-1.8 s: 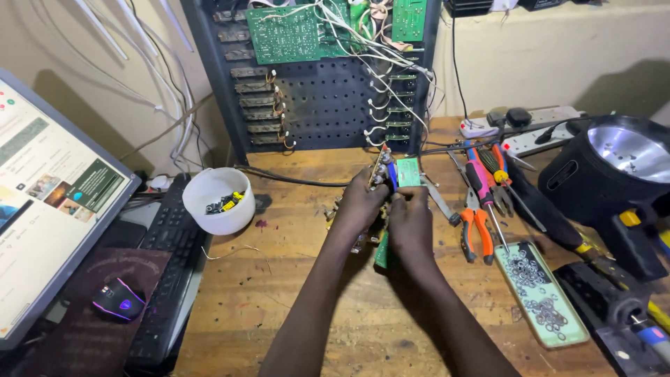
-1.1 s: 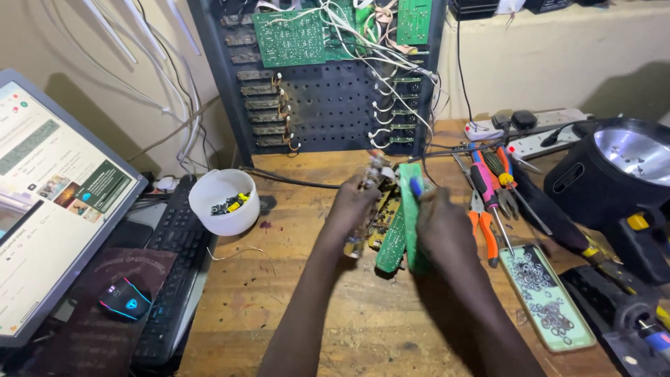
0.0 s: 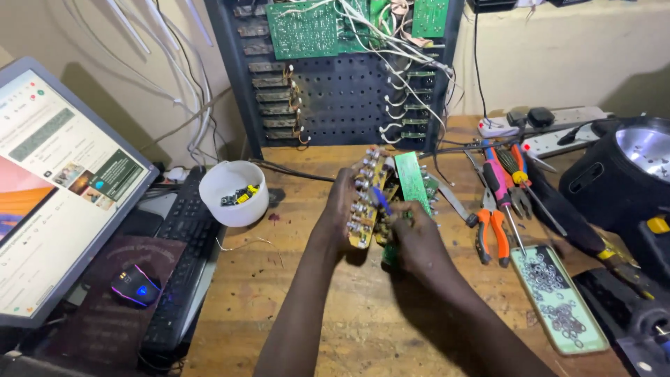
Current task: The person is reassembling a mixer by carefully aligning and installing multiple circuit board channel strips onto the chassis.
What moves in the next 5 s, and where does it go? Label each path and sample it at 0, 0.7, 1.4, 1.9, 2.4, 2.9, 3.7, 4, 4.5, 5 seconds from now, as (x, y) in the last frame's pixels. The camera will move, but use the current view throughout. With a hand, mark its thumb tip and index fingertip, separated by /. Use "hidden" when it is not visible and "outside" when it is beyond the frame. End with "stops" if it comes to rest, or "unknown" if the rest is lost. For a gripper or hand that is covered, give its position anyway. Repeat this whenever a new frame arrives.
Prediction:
blue brush: (385, 205) (405, 186) (391, 204) (392, 199) (375, 210) (404, 170) (408, 173) (409, 170) (430, 170) (420, 169)
ribbon-linked bunch of circuit board strips: (383, 201) (391, 204) (393, 198) (390, 204) (389, 196) (388, 203) (392, 206) (391, 204) (403, 209) (401, 210)
left hand: (371, 159)/(371, 166) (373, 176)/(382, 161) (367, 177)/(374, 161) (368, 183)/(374, 165) (363, 179)/(369, 166) (368, 179)/(376, 161) (384, 192)/(391, 164) (384, 190)/(392, 162) (397, 202)/(392, 169) (412, 205)/(402, 167)
right hand: (398, 221)/(393, 212) (415, 186)/(409, 183) (398, 216)/(395, 210) (403, 215)/(399, 212) (389, 203)/(384, 202) (397, 182)/(400, 178) (389, 187)/(388, 189) (389, 188)/(389, 190) (437, 176)/(434, 167) (427, 187)/(423, 176)

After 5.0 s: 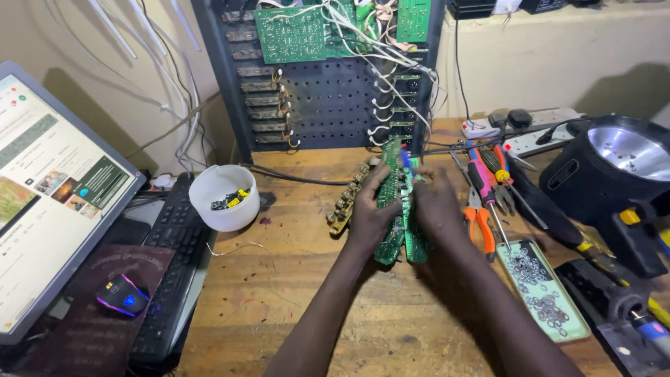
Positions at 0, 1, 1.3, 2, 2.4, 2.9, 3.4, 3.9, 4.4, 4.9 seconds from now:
blue brush: (408, 168) (419, 223) (430, 248) (408, 197) (441, 158) (410, 193) (428, 158) (420, 181) (392, 235) (440, 166)
left hand: (402, 202)/(391, 166) (383, 179)/(369, 165) (385, 186)/(377, 174) (389, 225)/(390, 180) (390, 223)/(394, 180) (388, 224)/(392, 182) (387, 224)/(392, 180) (369, 198)/(390, 178) (371, 199)/(387, 178) (376, 203)/(391, 181)
right hand: (416, 185)/(411, 175) (436, 240)/(427, 228) (437, 272)/(426, 259) (422, 200)/(417, 201) (448, 172)/(443, 164) (425, 196)/(421, 194) (439, 167)/(435, 160) (434, 188)/(430, 183) (403, 238)/(397, 236) (450, 177)/(447, 173)

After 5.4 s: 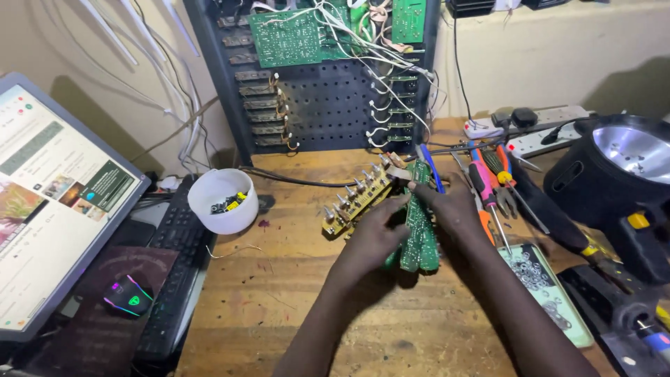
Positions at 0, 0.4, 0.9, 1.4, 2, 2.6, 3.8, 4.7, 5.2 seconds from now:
blue brush: (434, 172) (437, 163) (423, 173) (408, 181) (413, 174) (393, 174) (439, 186) (427, 166) (428, 175)
ribbon-linked bunch of circuit board strips: (402, 212) (392, 212) (399, 209) (393, 208) (392, 212) (384, 213) (394, 211) (357, 199) (350, 204)
left hand: (406, 231)/(411, 196) (366, 214)/(360, 202) (396, 197)/(383, 188) (382, 198)/(368, 184) (374, 202)/(368, 194) (369, 199)/(367, 197) (353, 201)/(344, 197) (327, 188)/(332, 190) (319, 189)/(324, 176)
right hand: (408, 187)/(430, 183) (415, 183)/(440, 170) (434, 192)/(436, 177) (416, 203)/(409, 186) (412, 196)/(411, 183) (402, 200)/(394, 185) (422, 207)/(428, 202) (421, 176)/(419, 169) (386, 192)/(390, 170)

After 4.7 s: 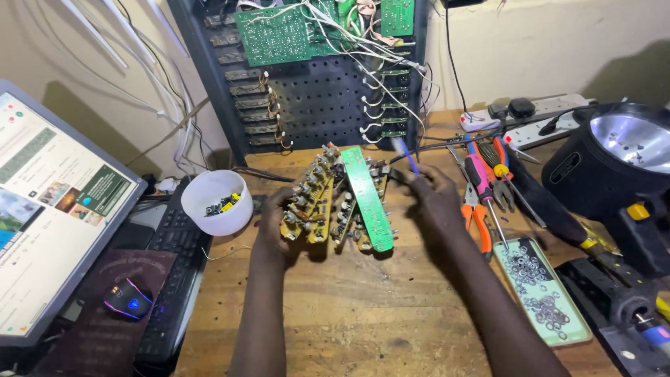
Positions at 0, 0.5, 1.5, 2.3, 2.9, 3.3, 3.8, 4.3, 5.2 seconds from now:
blue brush: (414, 165) (413, 175) (411, 194) stops
ribbon-linked bunch of circuit board strips: (343, 201) (337, 206) (350, 218) (348, 226) (343, 222) (344, 224) (344, 229) stops
single circuit board strip with potentiometers: hidden hidden hidden (321, 194) (316, 185) (317, 181) hidden hidden hidden
left hand: (312, 191)/(318, 193) (304, 193)/(310, 179) (350, 198)/(331, 169) (327, 206)/(322, 177) (332, 203)/(328, 170) (335, 178)/(326, 172) (340, 167)/(330, 168) (342, 164)/(338, 162) (329, 186)/(338, 165)
right hand: (407, 176)/(405, 168) (374, 192)/(377, 170) (350, 189)/(354, 175) (341, 189)/(342, 182) (337, 189)/(342, 188) (338, 183)/(344, 190) (343, 186)/(348, 191) (342, 183)/(350, 190) (343, 176)/(351, 192)

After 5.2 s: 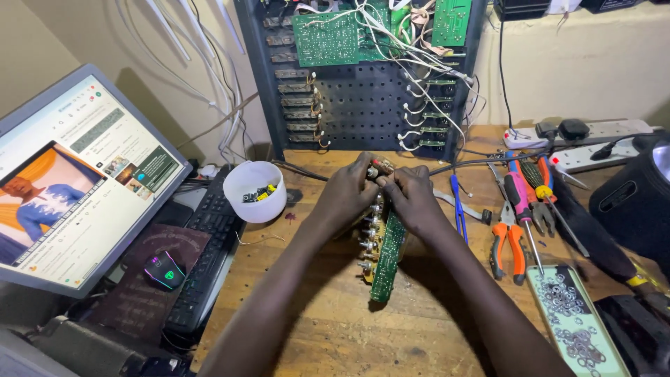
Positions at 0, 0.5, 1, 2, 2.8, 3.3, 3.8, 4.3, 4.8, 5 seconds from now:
ribbon-linked bunch of circuit board strips: (382, 230) (385, 231) (383, 233) (385, 241) (394, 231) (367, 228) (364, 227) (363, 226) (351, 230) (353, 233)
single circuit board strip with potentiometers: hidden hidden (339, 154) (310, 270) (302, 273) stops
left hand: (367, 186)/(379, 166) (375, 184)/(381, 173) (345, 156)/(347, 141) (321, 239)/(311, 224) (393, 215)/(395, 180) (361, 211)/(359, 178) (354, 208)/(347, 174) (359, 202)/(349, 169) (348, 170)/(355, 186) (349, 169)/(346, 204)
right hand: (382, 178)/(388, 195) (385, 177)/(389, 193) (389, 180)/(391, 196) (403, 209)/(409, 198) (404, 201)/(402, 170) (364, 201)/(370, 188) (360, 191)/(366, 180) (367, 186)/(371, 201) (357, 195)/(365, 207) (361, 192)/(368, 204)

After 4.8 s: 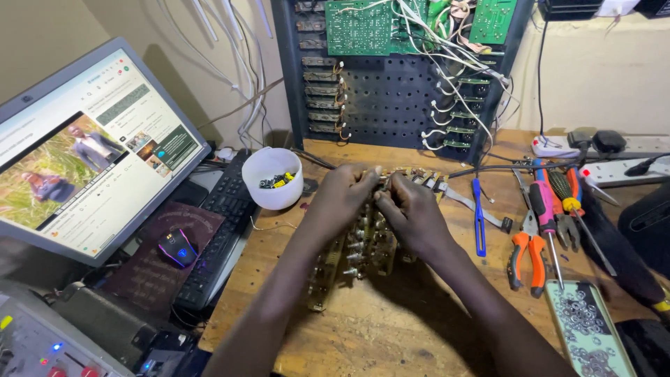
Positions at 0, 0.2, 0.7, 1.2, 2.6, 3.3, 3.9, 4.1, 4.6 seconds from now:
ribbon-linked bunch of circuit board strips: (374, 225) (375, 228) (374, 229) (376, 231) (393, 227) (389, 223) (393, 217) (389, 219) (381, 225)
pink-handled screwdriver: (544, 213) (544, 213) (544, 213) (544, 213) (544, 213) (544, 213) (544, 213) (540, 211) (535, 185)
left hand: (377, 164)/(382, 181) (378, 163)/(372, 198) (379, 176)/(375, 184) (378, 178)/(379, 182) (379, 214)/(379, 172) (374, 209)/(367, 171) (388, 192)/(363, 159) (372, 187)/(365, 161) (356, 181)/(373, 186)
right hand: (383, 190)/(390, 204) (386, 188)/(393, 201) (377, 193)/(393, 202) (379, 189)/(396, 210) (391, 202)/(388, 207) (406, 192)/(403, 192) (564, 223)/(554, 217) (553, 233)/(551, 233) (517, 177)/(528, 203)

